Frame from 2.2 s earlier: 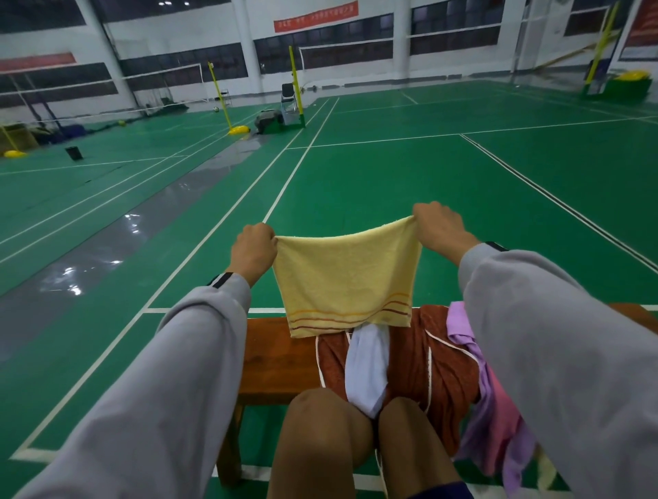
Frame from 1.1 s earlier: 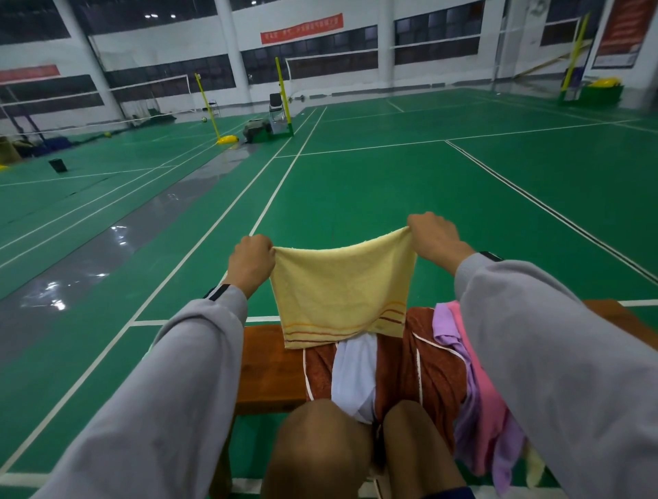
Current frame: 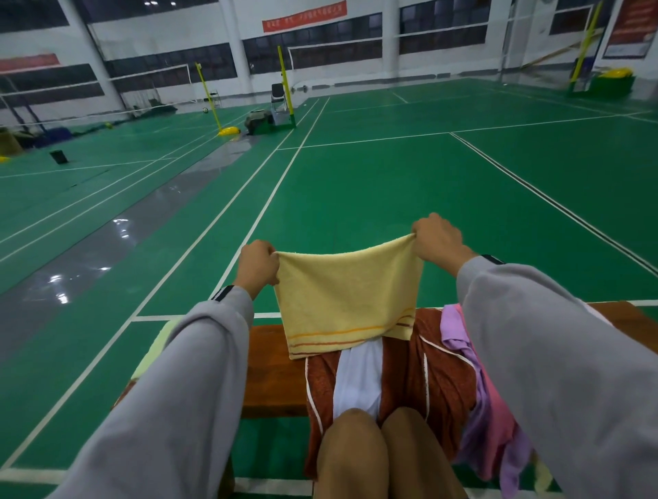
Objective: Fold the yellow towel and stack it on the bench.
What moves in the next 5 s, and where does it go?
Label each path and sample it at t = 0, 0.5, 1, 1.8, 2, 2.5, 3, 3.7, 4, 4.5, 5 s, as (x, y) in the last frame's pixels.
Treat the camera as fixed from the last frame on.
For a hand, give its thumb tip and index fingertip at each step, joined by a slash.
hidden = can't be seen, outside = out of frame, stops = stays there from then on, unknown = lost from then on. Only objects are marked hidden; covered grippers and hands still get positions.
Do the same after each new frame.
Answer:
yellow striped towel: (347, 298) (331, 230) (337, 343) (343, 363) (344, 365) (334, 369) (352, 366) (380, 363) stops
left hand: (267, 257)/(273, 264) (246, 198)/(251, 200) (256, 348)/(257, 351) (271, 336)/(269, 342) (272, 342)/(270, 349) (299, 372)/(282, 375) (341, 336)/(338, 328) (389, 350)/(392, 346) (353, 351)/(339, 354) (359, 353)/(346, 358) (362, 355)/(347, 359)
right hand: (426, 239)/(421, 243) (405, 186)/(397, 181) (434, 336)/(426, 334) (404, 316)/(402, 317) (403, 318)/(400, 318) (351, 335)/(347, 339) (322, 305)/(321, 329) (394, 334)/(391, 333) (384, 339)/(401, 342) (393, 350)/(409, 345) (397, 359)/(412, 353)

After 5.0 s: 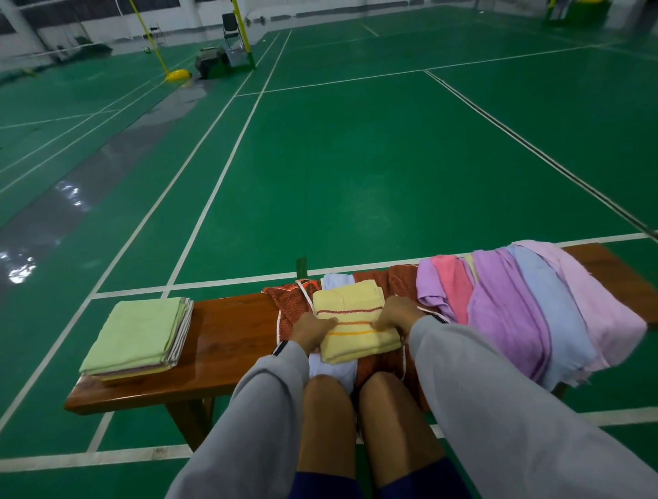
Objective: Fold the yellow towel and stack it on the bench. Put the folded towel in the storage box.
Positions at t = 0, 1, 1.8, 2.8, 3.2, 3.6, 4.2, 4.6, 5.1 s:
yellow striped towel: (355, 322) (242, 286) (134, 324) (134, 329) (141, 301) (158, 261) (234, 192) (149, 44) outside
stack of folded towels with light green top: (138, 337) (138, 337) (138, 337) (107, 365) (100, 358) (121, 336) (229, 223) (119, 13) hidden
left hand: (335, 321)/(321, 325) (236, 275)/(252, 279) (99, 341)/(95, 335) (117, 323)/(127, 337) (114, 300)/(135, 313) (128, 255)/(159, 273) (211, 190)/(229, 202) (114, 36)/(144, 70) unknown
right hand: (372, 322)/(387, 314) (251, 276)/(252, 288) (147, 337)/(156, 327) (144, 329)/(161, 333) (157, 302)/(158, 314) (175, 274)/(175, 280) (246, 198)/(247, 203) (156, 29)/(172, 62) outside

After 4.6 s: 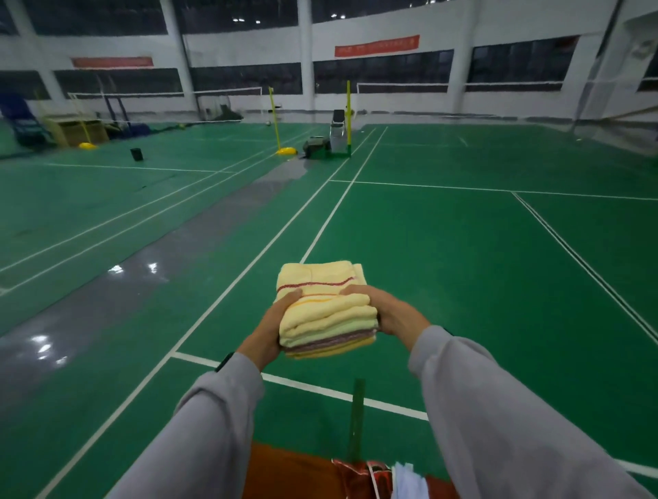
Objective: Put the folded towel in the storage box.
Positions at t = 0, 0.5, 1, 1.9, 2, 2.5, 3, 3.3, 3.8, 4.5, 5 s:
yellow striped towel: (323, 294) (2, 195) hidden hidden hidden hidden hidden hidden hidden hidden hidden
stack of folded towels with light green top: (330, 339) outside hidden hidden hidden hidden hidden hidden hidden hidden hidden
left hand: (303, 291)/(310, 300) outside unknown
right hand: (336, 300)/(333, 304) (33, 192)/(31, 215) unknown

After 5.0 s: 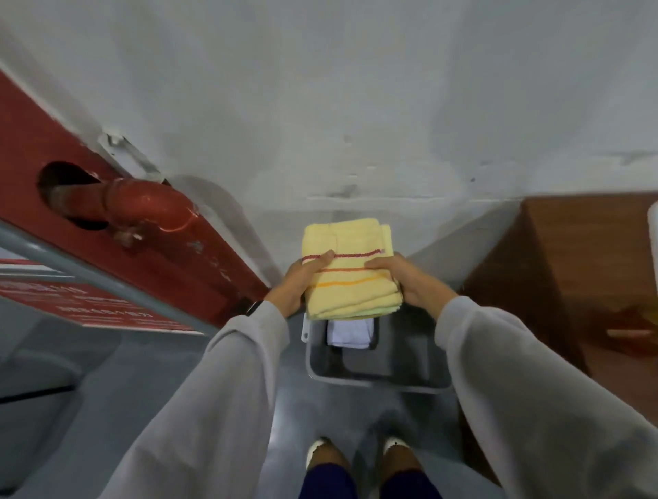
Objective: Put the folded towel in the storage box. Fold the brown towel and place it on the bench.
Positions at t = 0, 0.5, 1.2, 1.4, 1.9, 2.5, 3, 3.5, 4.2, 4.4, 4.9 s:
yellow striped towel: (350, 268) (352, 327) (349, 322) (348, 324) (347, 323) (349, 325) (349, 325) (349, 325) hidden hidden hidden
stack of folded towels with light green top: (362, 313) (360, 351) (351, 346) (351, 346) (351, 346) (351, 346) (351, 346) (351, 346) hidden hidden hidden
left hand: (336, 255)/(330, 260) (347, 317)/(343, 314) (348, 316)/(344, 300) (346, 319)/(344, 303) (346, 318)/(342, 302) (348, 313)/(346, 297) (339, 259)/(337, 258) (19, 154)/(54, 177) unknown
right hand: (360, 266)/(371, 261) (358, 324)/(363, 319) (350, 315)/(354, 299) (348, 320)/(355, 303) (347, 320)/(353, 303) (352, 320)/(354, 302) (361, 264)/(359, 256) (77, 135)/(95, 139) unknown

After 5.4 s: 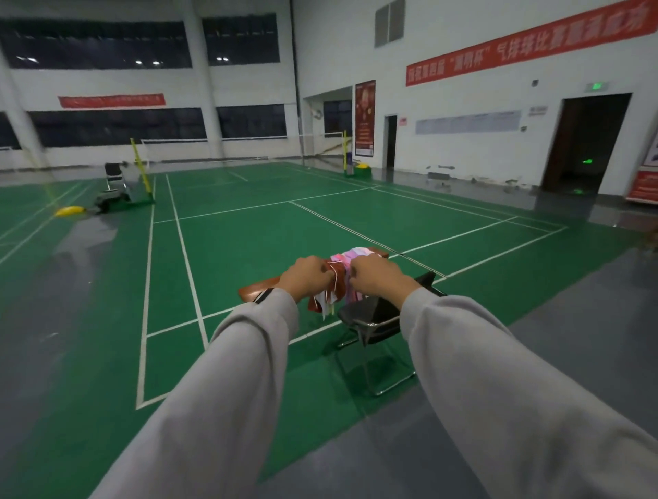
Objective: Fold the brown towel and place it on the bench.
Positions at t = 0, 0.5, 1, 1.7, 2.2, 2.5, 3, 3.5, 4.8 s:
left hand: (329, 274)/(324, 284) (303, 214)/(300, 219) (295, 194)/(293, 197) (299, 192)/(298, 195) (296, 191)/(295, 194) (293, 191)/(292, 194) (283, 187)/(283, 191) (279, 185)/(278, 187) (277, 196)/(275, 197)
right hand: (354, 278)/(356, 284) (315, 217)/(315, 216) (303, 196)/(304, 195) (304, 193)/(304, 193) (300, 191)/(300, 191) (297, 192)/(295, 192) (287, 189)/(286, 190) (286, 186)/(285, 185) (281, 195)/(279, 194)

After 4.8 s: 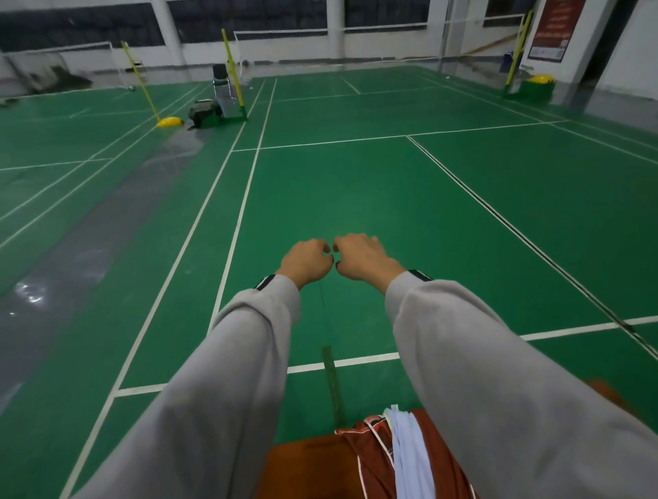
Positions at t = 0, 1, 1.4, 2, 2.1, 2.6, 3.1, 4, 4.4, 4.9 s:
brown towel with white trim: (372, 458) (372, 458) (372, 458) (369, 460) (371, 463) (370, 471) (357, 459) (342, 424) (338, 423) (332, 427)
left hand: (326, 258)/(325, 252) (366, 466)/(361, 455) outside/(383, 493) (380, 493)/(378, 494) (380, 480)/(383, 491) (353, 439)/(364, 457) (329, 430)/(343, 427) (323, 418)/(335, 406) (294, 411)/(307, 401) (274, 417)/(261, 420)
right hand: (343, 261)/(338, 247) (388, 489)/(380, 465) outside/(388, 489) (388, 496)/(378, 490) (389, 490)/(381, 483) (369, 496)/(367, 471) (368, 466)/(361, 497) (346, 473)/(342, 483) (370, 434)/(360, 440) (398, 410)/(406, 404)

